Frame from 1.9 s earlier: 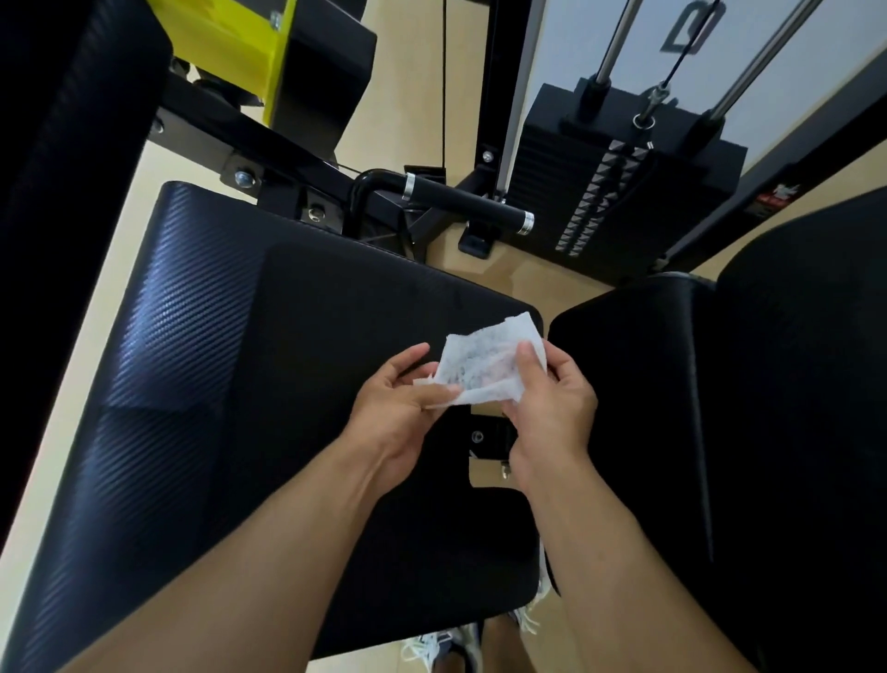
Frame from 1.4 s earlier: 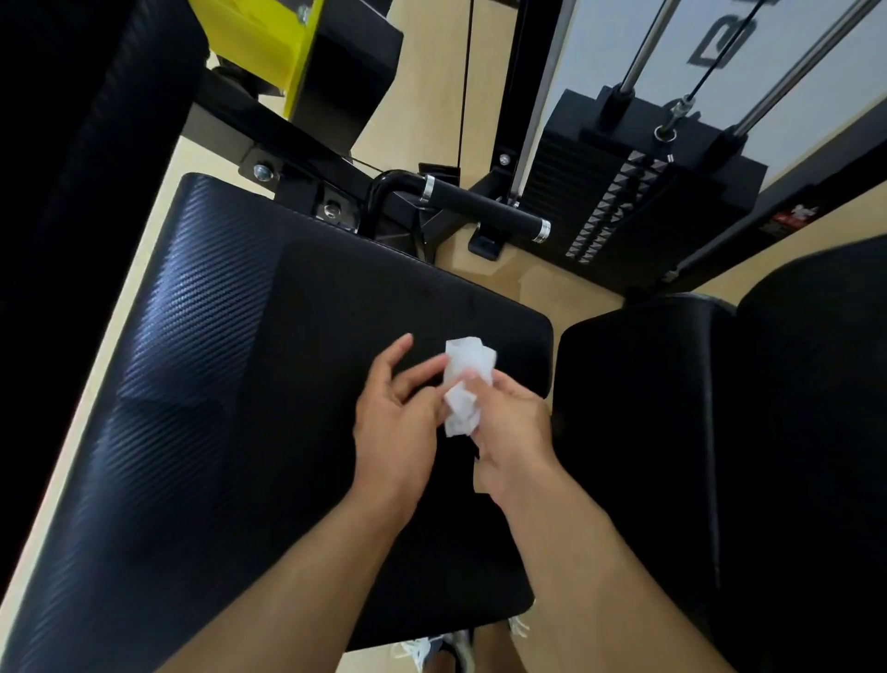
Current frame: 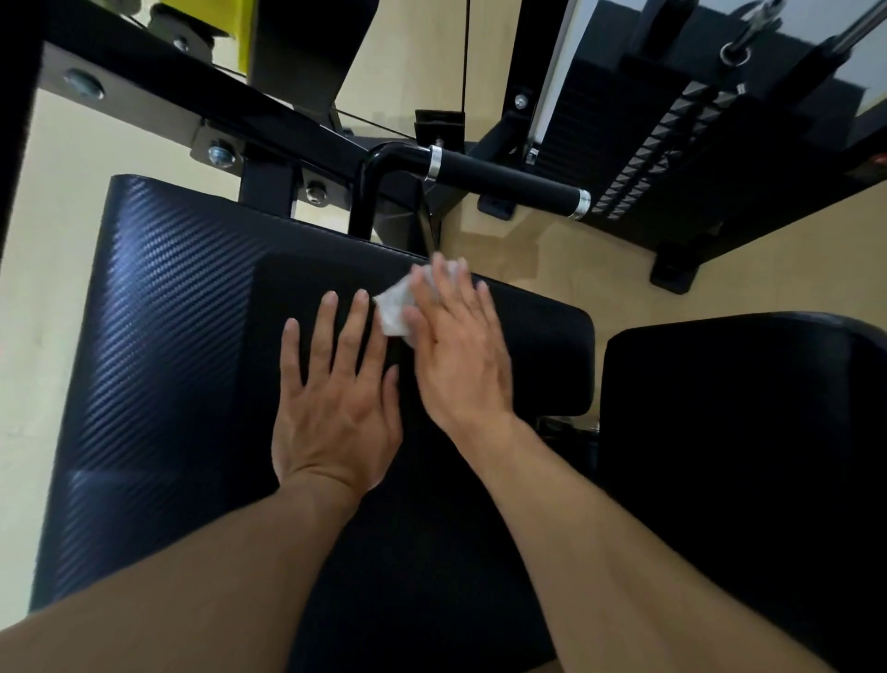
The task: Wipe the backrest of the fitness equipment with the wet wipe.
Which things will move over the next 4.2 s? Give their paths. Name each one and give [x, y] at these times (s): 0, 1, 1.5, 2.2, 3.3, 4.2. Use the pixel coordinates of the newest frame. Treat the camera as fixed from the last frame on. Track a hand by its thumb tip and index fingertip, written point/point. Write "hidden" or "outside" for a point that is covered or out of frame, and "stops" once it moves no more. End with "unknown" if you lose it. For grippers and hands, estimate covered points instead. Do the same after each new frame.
white wet wipe: [413, 298] [528, 375] [477, 391] [423, 350] [381, 438] [352, 372]
left hand: [388, 370]/[370, 310] [387, 371]/[367, 312] [388, 367]/[367, 307] [337, 458]/[302, 396] [327, 458]/[302, 397] [314, 459]/[262, 395]
right hand: [421, 311]/[426, 268] [516, 385]/[556, 354] [445, 428]/[454, 372] [408, 389]/[416, 338] [390, 500]/[361, 447] [358, 411]/[342, 369]

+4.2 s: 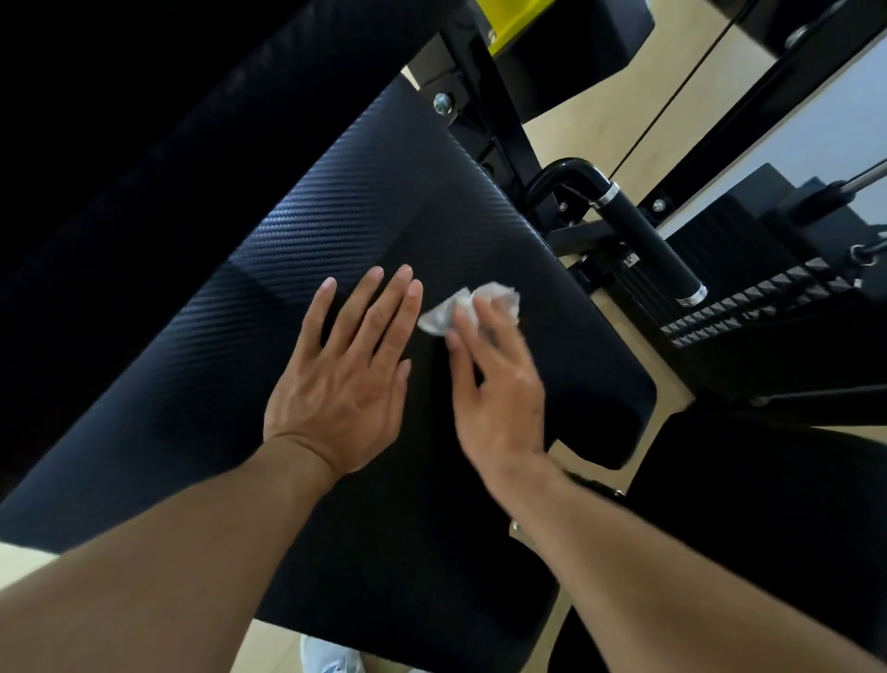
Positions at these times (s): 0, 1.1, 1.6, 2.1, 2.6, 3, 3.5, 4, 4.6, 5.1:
white wet wipe: [468, 308] [435, 218] [413, 232] [371, 430] [298, 348] [326, 236] [309, 229] [353, 239] [364, 243] [350, 174]
left hand: [401, 359]/[403, 279] [386, 339]/[340, 259] [382, 352]/[348, 259] [317, 395]/[303, 325] [246, 387]/[202, 325] stops
right hand: [456, 342]/[459, 302] [441, 270]/[426, 227] [412, 277]/[402, 241] [362, 483]/[360, 423] [300, 420]/[279, 360] [300, 293]/[318, 214] [283, 293]/[263, 236] [348, 300]/[339, 241] [361, 267]/[388, 213] [336, 219]/[335, 195]

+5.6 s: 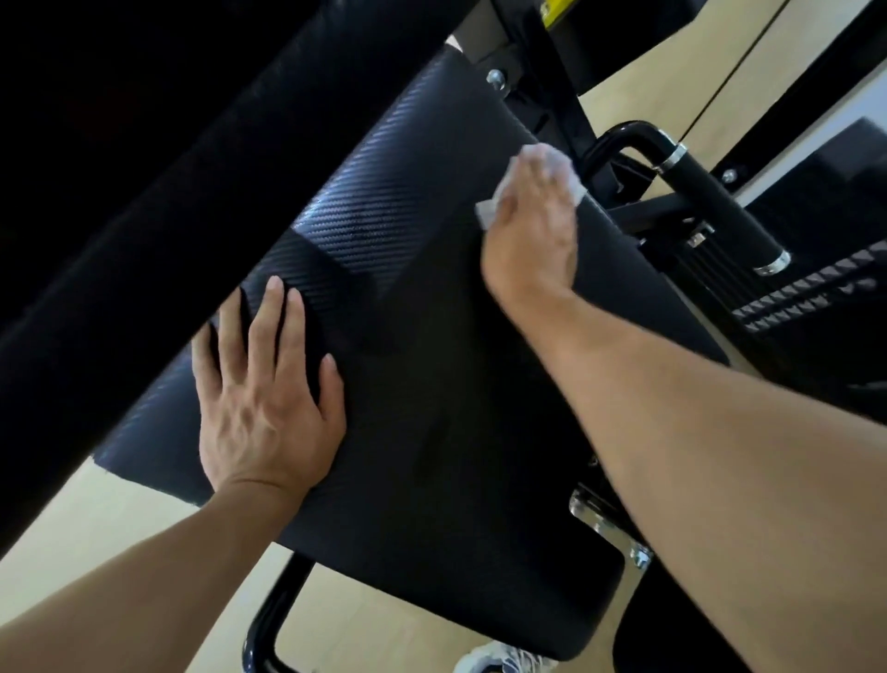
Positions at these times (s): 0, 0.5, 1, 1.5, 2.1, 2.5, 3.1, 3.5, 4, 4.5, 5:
white wet wipe: [531, 183] [601, 253] [425, 483] [259, 354] [174, 393] [539, 568] [563, 420] [563, 321] [660, 351] [574, 336] [582, 530]
left hand: [322, 354]/[277, 294] [321, 355]/[280, 294] [295, 391]/[289, 323] [89, 430]/[132, 391] [35, 563]/[38, 495] [345, 557]/[378, 510] [369, 464]/[391, 406] [365, 462]/[384, 399] [381, 470]/[396, 416] [379, 475]/[394, 423] [385, 489]/[388, 433]
right hand: [506, 193]/[526, 149] [579, 260]/[608, 228] [404, 490]/[446, 442] [240, 362]/[245, 300] [147, 439]/[156, 367] [535, 573]/[576, 540] [554, 441]/[610, 403] [550, 319]/[576, 276] [667, 346]/[702, 333] [558, 333]/[587, 287] [587, 542]/[614, 518]

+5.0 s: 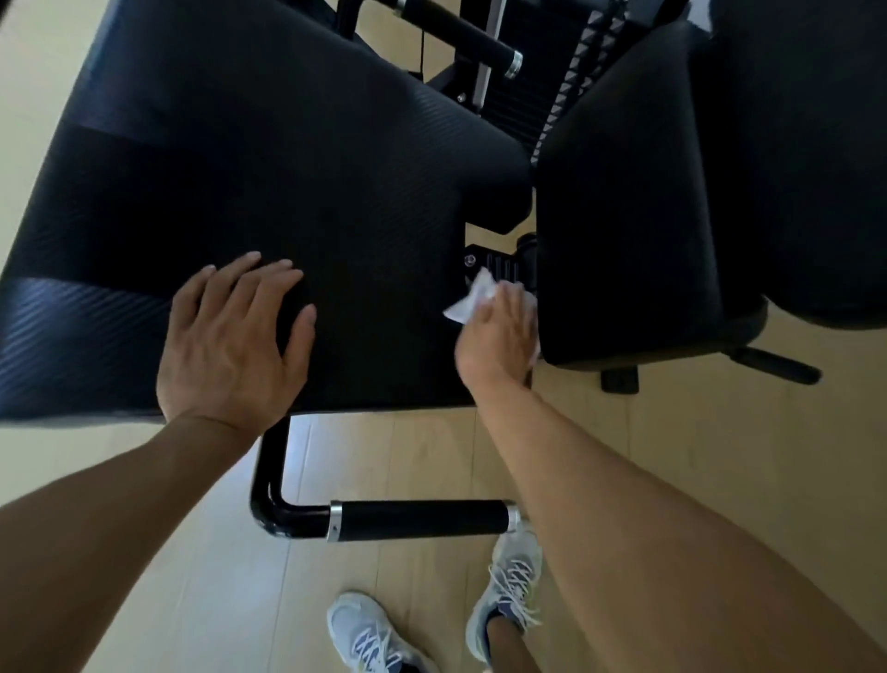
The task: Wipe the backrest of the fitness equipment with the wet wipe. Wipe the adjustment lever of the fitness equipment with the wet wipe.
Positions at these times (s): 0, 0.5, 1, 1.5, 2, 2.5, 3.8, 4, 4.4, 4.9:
white wet wipe: [486, 303] [458, 347] [34, 374] [362, 553] [363, 547] [459, 544] [359, 514] [339, 519] [330, 517] [345, 520]
left hand: [304, 309]/[285, 279] [275, 476]/[283, 423] [168, 532]/[143, 482] [290, 577]/[285, 537] [320, 616]/[317, 584] [389, 647]/[387, 621] [369, 621]/[375, 599] [378, 622]/[375, 599] [374, 623]/[376, 605] [410, 614]/[414, 592]
right hand: [491, 301]/[504, 285] [454, 350]/[473, 322] [69, 416]/[5, 396] [334, 584]/[331, 551] [346, 541]/[370, 493] [439, 541]/[447, 488] [338, 541]/[365, 500] [320, 552]/[336, 504] [307, 552]/[334, 503] [328, 551]/[341, 493]

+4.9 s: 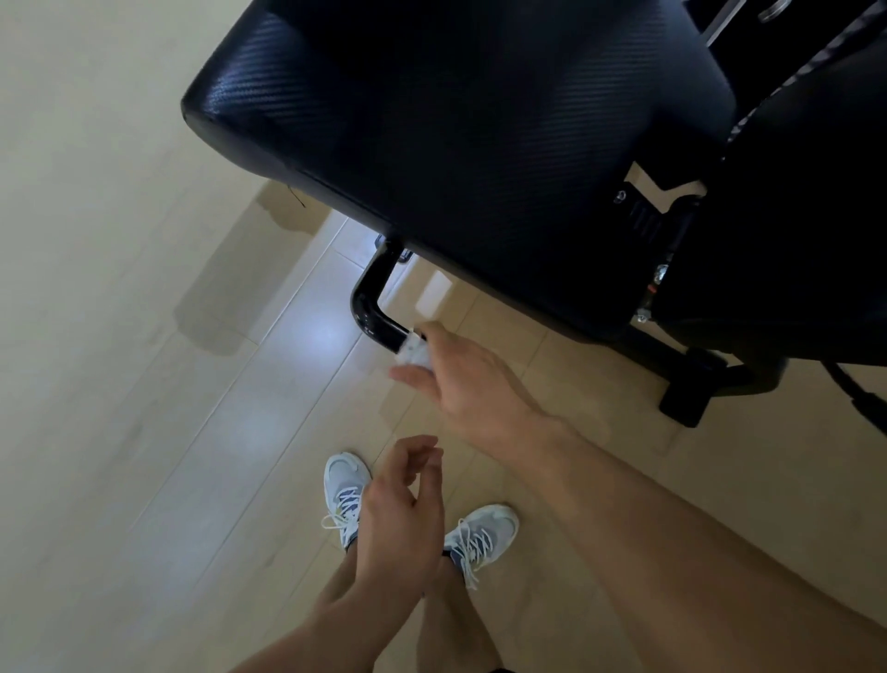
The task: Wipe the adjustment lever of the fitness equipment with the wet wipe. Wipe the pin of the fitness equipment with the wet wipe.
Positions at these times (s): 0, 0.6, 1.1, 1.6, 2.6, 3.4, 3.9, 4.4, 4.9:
white wet wipe: [413, 354] [530, 538] hidden hidden hidden hidden hidden hidden hidden
left hand: [429, 455]/[439, 441] [507, 492]/[529, 479] unknown
right hand: [393, 365]/[415, 335] [493, 467]/[493, 500] unknown

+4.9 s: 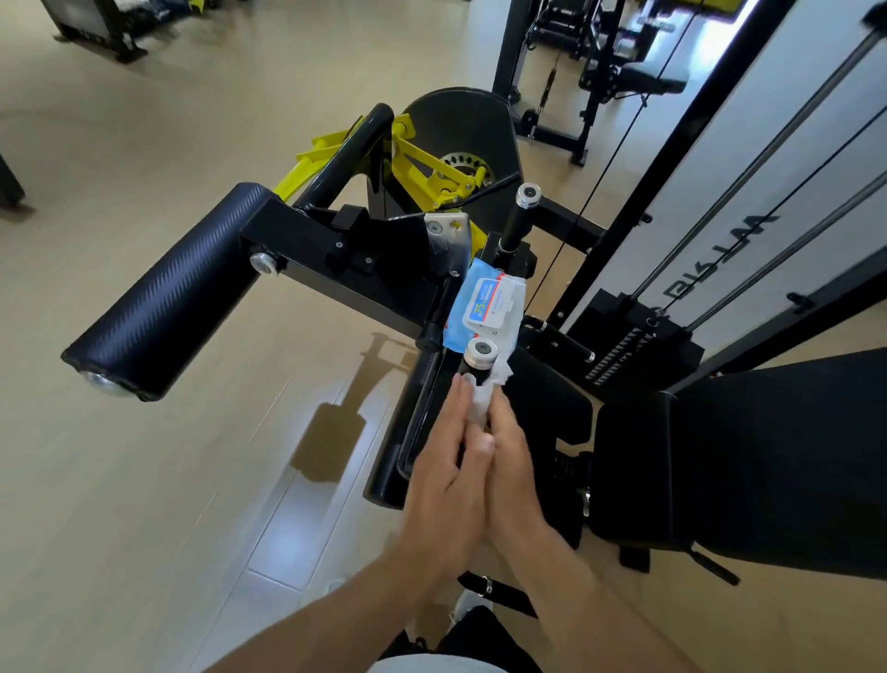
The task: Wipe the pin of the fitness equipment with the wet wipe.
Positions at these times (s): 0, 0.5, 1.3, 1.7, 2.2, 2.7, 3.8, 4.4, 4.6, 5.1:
white wet wipe: [484, 393] [462, 382] [463, 401] [460, 402] [452, 420] [451, 424] [543, 221] [503, 215] [514, 202] [522, 202]
left hand: [480, 434]/[468, 373] [463, 423]/[453, 376] [459, 396]/[462, 362] [455, 391]/[459, 371] [450, 415]/[452, 392] [443, 424]/[448, 398] [528, 219]/[531, 224] [523, 196]/[536, 156] [511, 202]/[532, 161] [517, 180]/[524, 185]
right hand: [474, 399]/[451, 389] [462, 397]/[465, 382] [465, 393]/[466, 368] [460, 397]/[463, 371] [446, 419]/[447, 391] [442, 431]/[445, 400] [554, 225]/[560, 219] [509, 229]/[514, 217] [505, 218]/[519, 194] [509, 213]/[527, 189]

